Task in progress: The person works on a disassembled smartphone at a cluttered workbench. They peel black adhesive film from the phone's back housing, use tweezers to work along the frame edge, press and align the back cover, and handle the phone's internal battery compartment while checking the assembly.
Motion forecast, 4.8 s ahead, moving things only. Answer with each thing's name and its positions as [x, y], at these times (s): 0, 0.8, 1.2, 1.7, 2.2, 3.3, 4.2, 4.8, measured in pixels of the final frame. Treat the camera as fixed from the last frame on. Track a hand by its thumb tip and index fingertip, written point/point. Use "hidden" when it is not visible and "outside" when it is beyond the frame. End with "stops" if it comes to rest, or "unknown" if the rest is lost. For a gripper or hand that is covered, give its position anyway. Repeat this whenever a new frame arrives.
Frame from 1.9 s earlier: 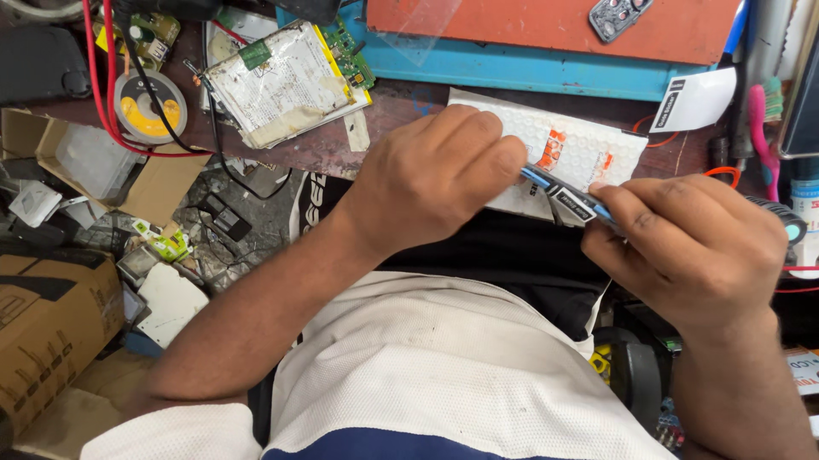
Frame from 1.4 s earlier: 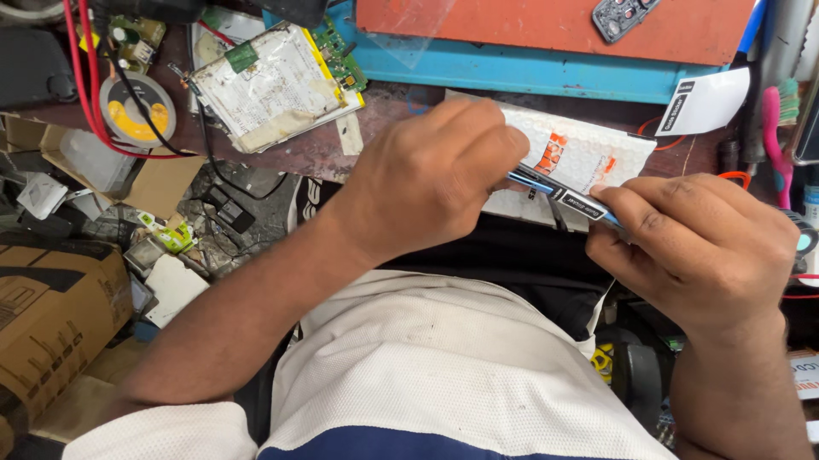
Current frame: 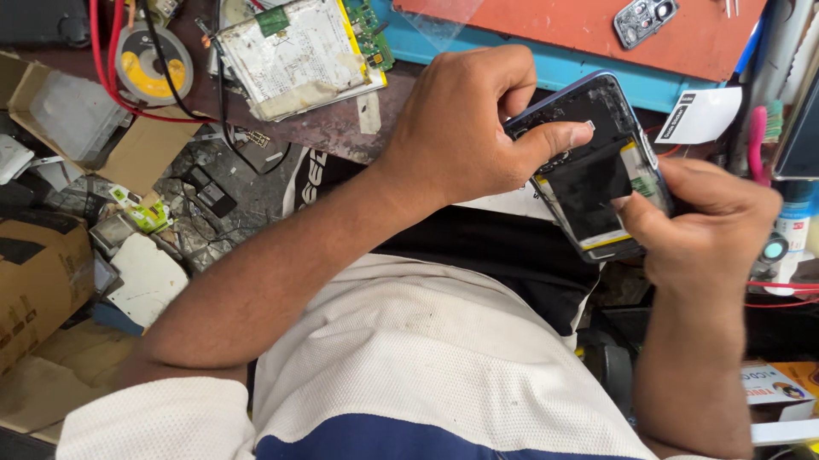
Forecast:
opened smartphone with exposed battery: [591, 172] [553, 189] [544, 183] [557, 176] [561, 181] [603, 173] [588, 239] [573, 237]
black phone inner cover with film: [572, 124] [552, 127] [543, 125] [578, 104] [562, 91] outside outside outside
left hand: [581, 139]/[491, 121] [594, 128]/[481, 121] [577, 107]/[470, 123] [574, 81]/[538, 85] [546, 68]/[543, 69] outside [546, 200]/[583, 128] [528, 215]/[561, 159]
right hand: [629, 200]/[642, 169] [570, 210]/[577, 180] [555, 204]/[561, 174] [560, 196]/[559, 177] [580, 190]/[578, 168] [614, 198]/[611, 173] [586, 292]/[581, 258] [609, 266]/[663, 200]

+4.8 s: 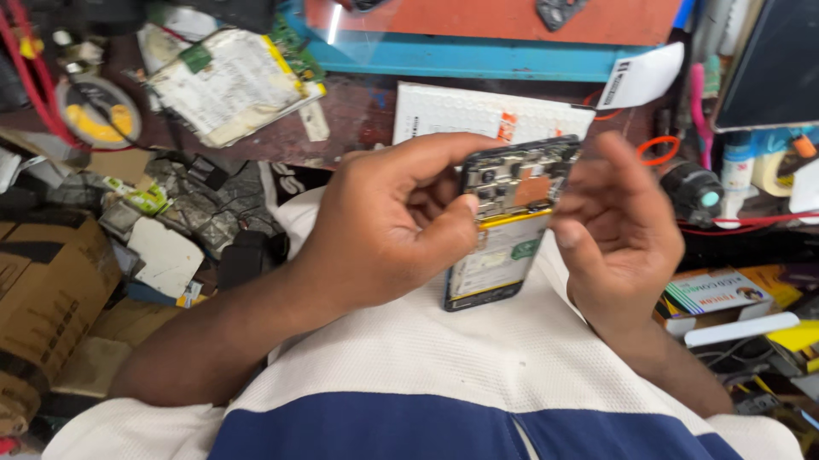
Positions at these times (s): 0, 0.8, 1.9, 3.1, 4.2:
opened smartphone with exposed battery: [509, 221] [529, 213] [511, 238] [510, 241] [550, 234]
left hand: [469, 206]/[496, 148] [493, 254]/[526, 171] [470, 259]/[500, 193] [462, 246]/[506, 215] [488, 287]/[537, 215]
right hand: [558, 226]/[608, 158] [539, 224]/[630, 150] [526, 244]/[520, 232] [505, 246]/[531, 214] [543, 257]/[557, 217]

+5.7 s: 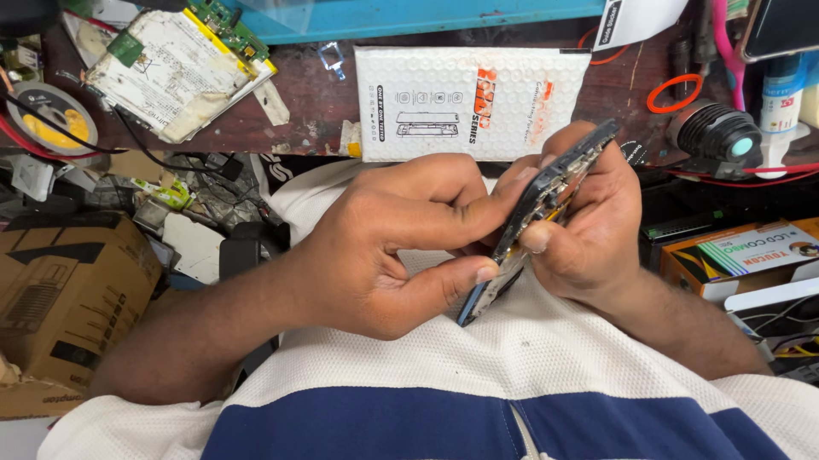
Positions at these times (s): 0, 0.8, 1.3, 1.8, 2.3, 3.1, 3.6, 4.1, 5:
opened smartphone with exposed battery: [537, 217] [534, 196] [535, 214] [534, 210] [538, 211] [554, 213] [814, 221] [802, 232] [771, 235]
left hand: [484, 276]/[519, 215] [475, 247]/[511, 164] [461, 256]/[496, 204] [464, 256]/[501, 200] [471, 254]/[502, 202] [489, 261]/[526, 205] [524, 275]/[568, 163] [527, 284]/[568, 183] [514, 284]/[548, 199]
right hand: [532, 236]/[553, 182] [521, 204]/[537, 150] [502, 242]/[544, 179] [501, 236]/[542, 178] [504, 235]/[546, 175] [533, 240]/[572, 177] outside outside [803, 164]/outside

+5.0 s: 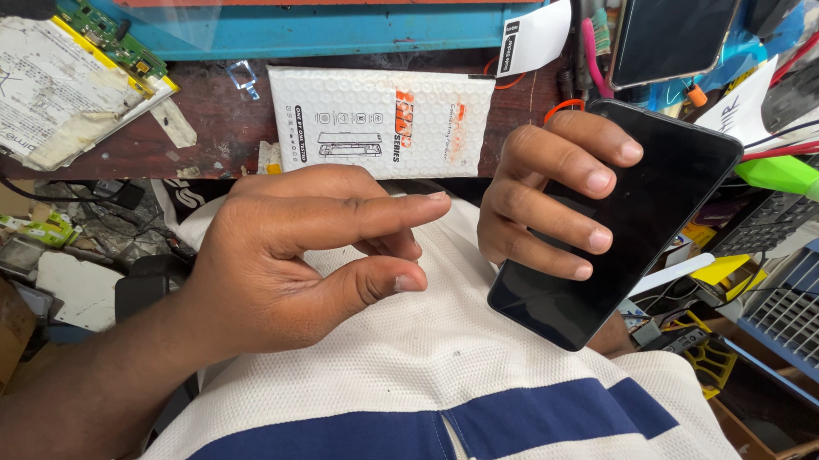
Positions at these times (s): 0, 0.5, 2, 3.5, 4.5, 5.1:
opened smartphone with exposed battery: [614, 224] [614, 225] [613, 218] [563, 75] [453, 42] [431, 123]
left hand: [418, 285]/[440, 204] [420, 286]/[443, 209] [429, 282]/[453, 205] [289, 167]/[343, 138] [493, 317]/[573, 197] [436, 170]/[417, 98]
right hand: [630, 167]/[640, 160] [637, 165]/[636, 162] [624, 157]/[630, 150] [651, 135]/[510, 103] [586, 217]/[508, 193] [440, 218]/[494, 142]

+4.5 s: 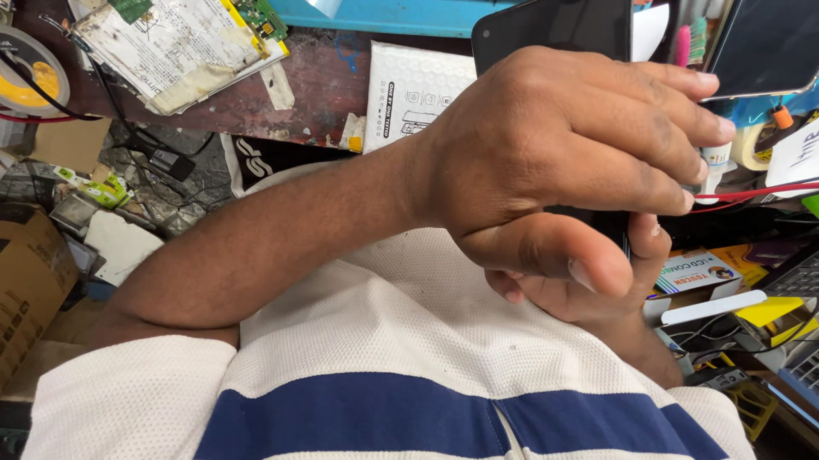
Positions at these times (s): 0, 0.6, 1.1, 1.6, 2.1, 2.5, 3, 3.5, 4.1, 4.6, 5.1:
opened smartphone with exposed battery: [553, 38] [513, 118] [533, 160] [518, 163] [508, 174] [517, 173] [503, 181] [471, 180] [413, 180] [415, 150] [398, 113]
left hand: [591, 300]/[675, 196] [512, 164]/[503, 91] [508, 201]/[529, 123] [497, 207]/[508, 137] [486, 214]/[495, 151] [492, 213]/[499, 145] [485, 202]/[491, 162] [448, 178]/[457, 156] [404, 229]/[412, 142] [392, 236]/[412, 136] [381, 199]/[392, 82]
right hand: [654, 232]/[570, 200] [506, 213]/[578, 140] [556, 159]/[580, 156] [558, 173]/[586, 145] [540, 176]/[537, 157] [538, 169]/[536, 157] [501, 185]/[517, 155] [483, 200]/[502, 147] [532, 245]/[539, 248] [532, 173]/[538, 155] [522, 113]/[531, 89]

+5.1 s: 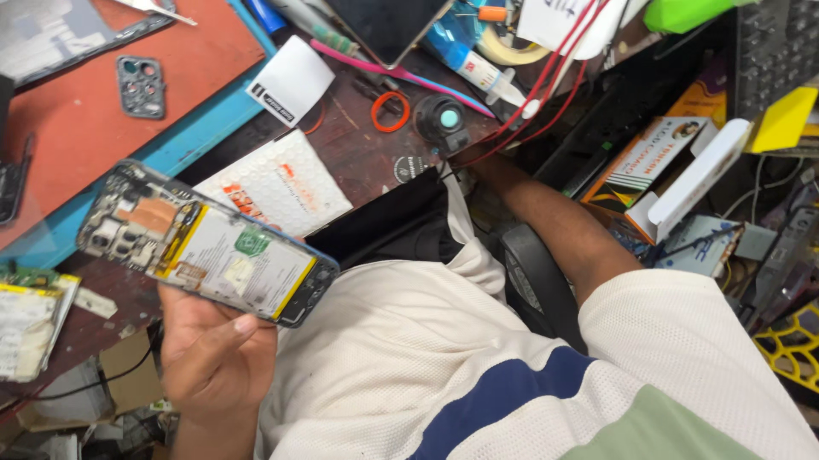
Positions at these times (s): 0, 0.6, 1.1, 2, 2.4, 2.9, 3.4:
opened smartphone with exposed battery: [207, 243] [230, 206] [285, 180] [285, 188] [288, 194] [299, 197] [303, 187]
red charging cable: hidden [534, 191] [488, 200] [488, 193] stops
left hand: [241, 327]/[192, 220] [282, 251]/[213, 188] [329, 223]/[269, 166] [337, 231]/[272, 184] [341, 235]/[277, 192] [351, 236]/[291, 195] [355, 227]/[294, 184]
right hand: [391, 131]/[385, 106] [552, 210]/[559, 195] [427, 238]/[407, 229] [416, 235]/[399, 231] [413, 240]/[398, 240] [412, 239]/[403, 249] [406, 232]/[398, 237]

